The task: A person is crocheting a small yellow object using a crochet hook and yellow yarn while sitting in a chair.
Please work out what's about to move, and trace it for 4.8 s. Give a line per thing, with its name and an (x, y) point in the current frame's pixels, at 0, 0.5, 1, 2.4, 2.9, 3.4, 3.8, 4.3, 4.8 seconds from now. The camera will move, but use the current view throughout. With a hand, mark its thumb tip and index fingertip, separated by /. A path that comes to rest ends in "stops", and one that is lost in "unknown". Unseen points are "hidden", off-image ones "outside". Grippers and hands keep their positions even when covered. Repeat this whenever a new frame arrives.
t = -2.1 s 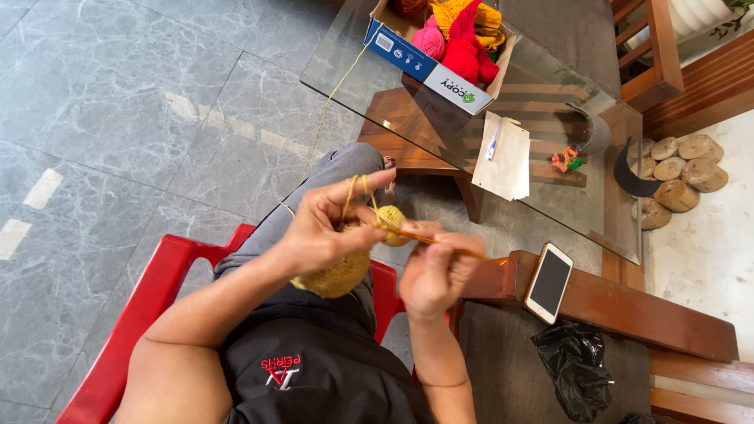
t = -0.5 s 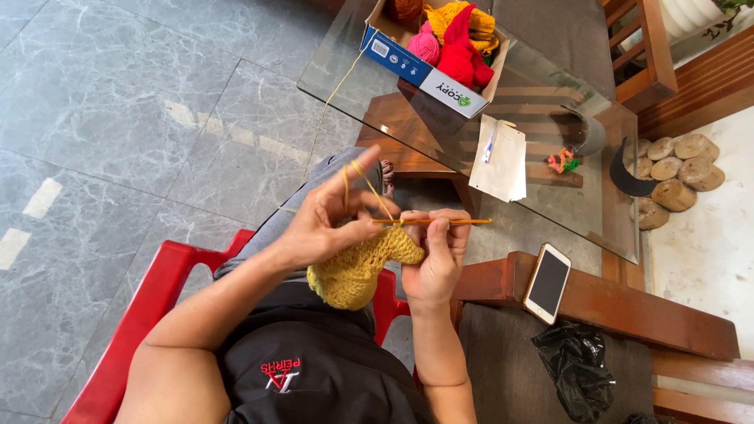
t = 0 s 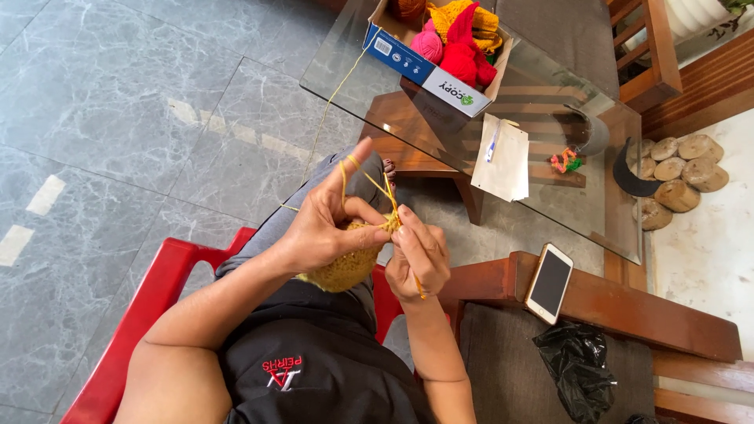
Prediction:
yellow crocheted piece: (345, 263) (346, 269) (352, 256) (357, 277) (358, 261) (338, 265) (358, 262) (339, 265) (333, 272)
orange-gold crochet hook: (404, 236) (433, 225) (421, 261) (442, 240) (403, 241) (445, 251) (411, 242) (422, 251) (439, 246)
left hand: (392, 239)/(368, 139) (374, 250)/(384, 163) (368, 233)/(377, 161) (351, 256)/(377, 181) (390, 235)/(351, 141) (376, 240)/(363, 140) (393, 239)/(375, 154) (376, 236)/(370, 143) (355, 260)/(396, 187)
right hand: (395, 232)/(395, 232) (447, 222)/(441, 221) (404, 244)/(397, 253) (449, 241)/(447, 238) (398, 244)/(404, 242) (447, 252)/(445, 248) (403, 237)/(403, 235) (419, 253)/(421, 249) (452, 246)/(445, 242)

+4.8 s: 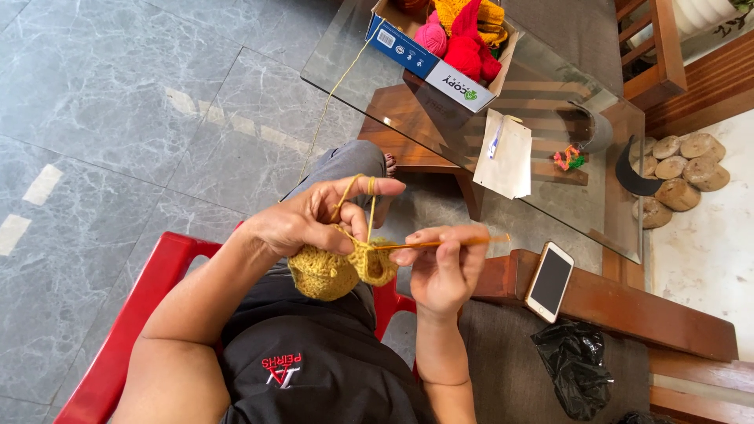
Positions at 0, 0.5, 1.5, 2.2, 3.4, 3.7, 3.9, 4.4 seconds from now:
yellow crocheted piece: (333, 269) (367, 241) (341, 262) (354, 249) (365, 268) (360, 270) (367, 269) (340, 262)
orange-gold crochet hook: (442, 243) (418, 230) (433, 231) (393, 248) (447, 228) (432, 241) (408, 239) (433, 259)
left hand: (356, 256)/(399, 182) (392, 233)/(377, 153) (374, 242)/(385, 160) (374, 229)/(370, 150) (352, 210)/(339, 241) (397, 255)/(373, 139) (398, 236)/(355, 140) (378, 241)/(362, 131)
right hand: (455, 242)/(448, 239) (422, 230)/(423, 233) (439, 230)/(439, 229) (383, 243)/(384, 247) (460, 226)/(457, 224) (444, 242)/(446, 239) (411, 242)/(413, 239) (430, 263)/(430, 255)

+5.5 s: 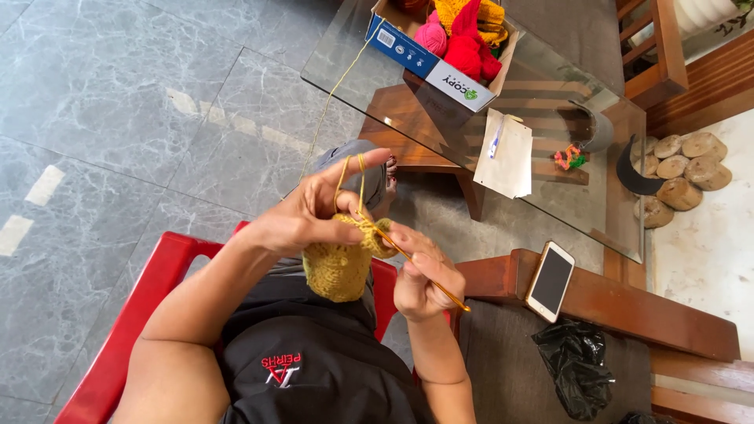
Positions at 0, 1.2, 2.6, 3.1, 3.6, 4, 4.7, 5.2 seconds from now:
yellow crocheted piece: (339, 261) (352, 256) (349, 266) (354, 272) (355, 257) (343, 260) (354, 242) (342, 254)
orange-gold crochet hook: (417, 265) (422, 241) (442, 224) (417, 236) (405, 233) (431, 226) (404, 262) (434, 250)
left hand: (366, 242)/(382, 150) (382, 239)/(378, 153) (381, 239)/(374, 146) (400, 244)/(374, 143) (386, 242)/(371, 143) (373, 239)/(373, 148) (368, 220)/(359, 142) (369, 234)/(378, 169)
right hand: (410, 269)/(410, 262) (411, 231)/(415, 231) (458, 227)/(453, 224) (425, 237)/(429, 239) (396, 234)/(402, 239) (441, 227)/(444, 224) (392, 247)/(394, 254) (449, 251)/(449, 254)

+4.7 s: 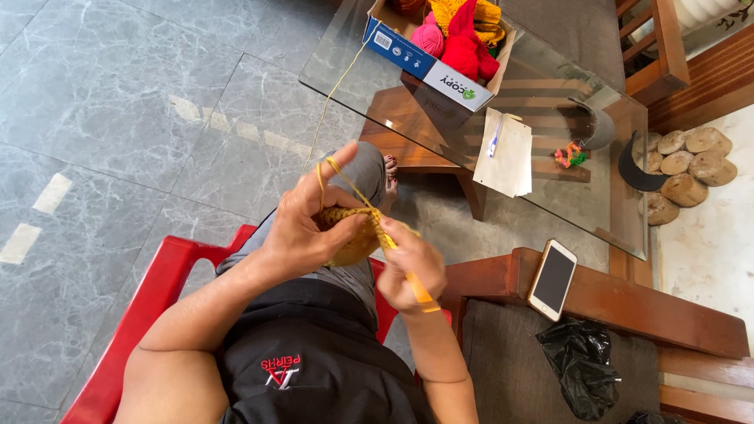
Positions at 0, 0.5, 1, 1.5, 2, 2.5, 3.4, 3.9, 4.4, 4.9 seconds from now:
yellow crocheted piece: (351, 241) (340, 254) (352, 267) (330, 254) (348, 265) (356, 268) (346, 267) (335, 263) (350, 268) (336, 262)
orange-gold crochet hook: (402, 261) (432, 248) (404, 245) (433, 245) (432, 223) (427, 234) (395, 231) (444, 246) (395, 235) (433, 254)
left hand: (365, 220)/(354, 143) (366, 234)/(375, 169) (386, 233)/(369, 155) (364, 232)/(374, 173) (376, 238)/(382, 214) (351, 223)/(380, 163) (387, 239)/(348, 136) (372, 241)/(352, 131) (389, 236)/(354, 144) (369, 235)/(362, 141)
right hand: (390, 247)/(391, 253) (447, 249)/(447, 252) (390, 233)/(395, 237) (441, 243)/(441, 246) (441, 224)/(439, 222) (439, 232)/(435, 230) (399, 242)/(397, 244) (454, 249)/(452, 245) (384, 233)/(390, 240) (434, 258)/(436, 254)

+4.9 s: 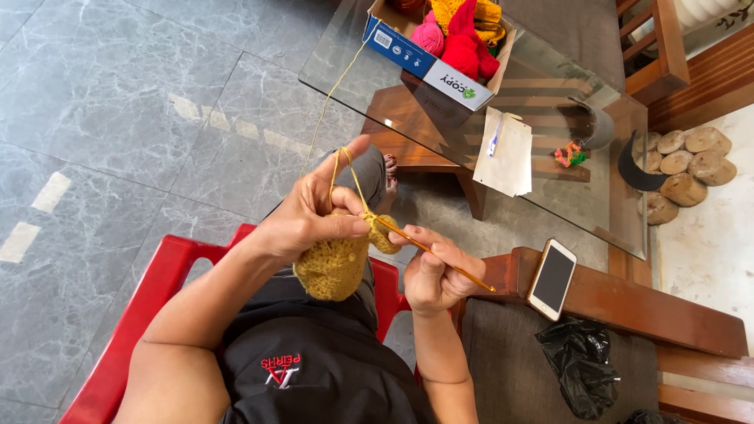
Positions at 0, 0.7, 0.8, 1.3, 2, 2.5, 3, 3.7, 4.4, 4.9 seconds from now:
yellow crocheted piece: (336, 261) (336, 261) (335, 261) (352, 260) (354, 258) (352, 258) (355, 260) (345, 263) (353, 256) (363, 250)
orange-gold crochet hook: (434, 253) (435, 259) (442, 261) (422, 237) (433, 216) (437, 223) (402, 223) (436, 234) (409, 222) (432, 228)
left hand: (369, 234)/(362, 139) (374, 232)/(376, 150) (370, 231)/(375, 151) (385, 232)/(351, 135) (362, 197)/(326, 123) (375, 227)/(338, 135) (382, 229)/(345, 140) (367, 231)/(358, 139) (357, 190)/(340, 139) (353, 173)/(324, 138)
right hand: (434, 257)/(436, 253) (438, 264)/(441, 260) (446, 264)/(447, 260) (428, 246)/(433, 243) (445, 217)/(445, 217) (448, 225)/(448, 224) (404, 227)/(404, 230) (440, 238)/(442, 234) (418, 231)/(424, 228) (433, 231)/(438, 229)

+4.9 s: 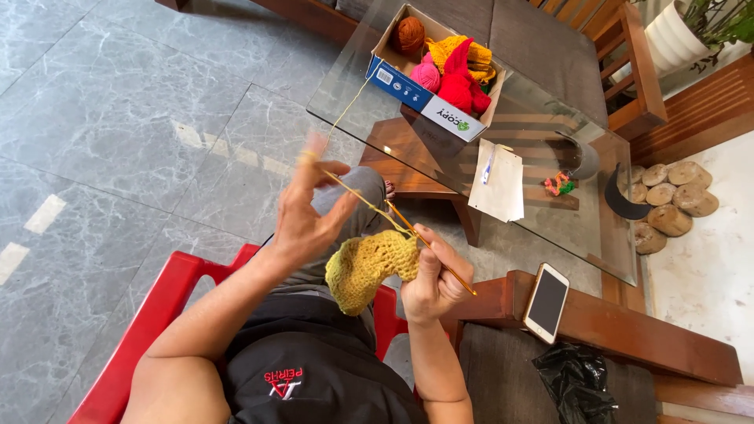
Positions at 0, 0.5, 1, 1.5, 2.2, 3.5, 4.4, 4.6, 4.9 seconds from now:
yellow crocheted piece: (366, 267) (358, 295) (353, 286) (349, 283) (345, 273) (361, 273) (333, 269) (338, 270) (355, 270)
orange-gold crochet hook: (431, 247) (421, 249) (438, 242) (438, 249) (408, 274) (398, 249) (432, 261) (432, 250) (413, 259)
left hand: (358, 195)/(333, 163) (363, 254)/(377, 157) (368, 264)/(378, 172) (366, 256)/(376, 180) (354, 230)/(355, 175) (388, 243)/(357, 165) (366, 246)/(372, 175) (372, 249)/(378, 180) (387, 253)/(378, 176)
right hand: (432, 250)/(437, 248) (437, 253)/(439, 249) (452, 241)/(448, 239) (449, 248)/(449, 246) (397, 274)/(407, 273) (391, 248)/(399, 252) (438, 262)/(440, 261) (439, 252)/(441, 251) (415, 261)/(421, 260)

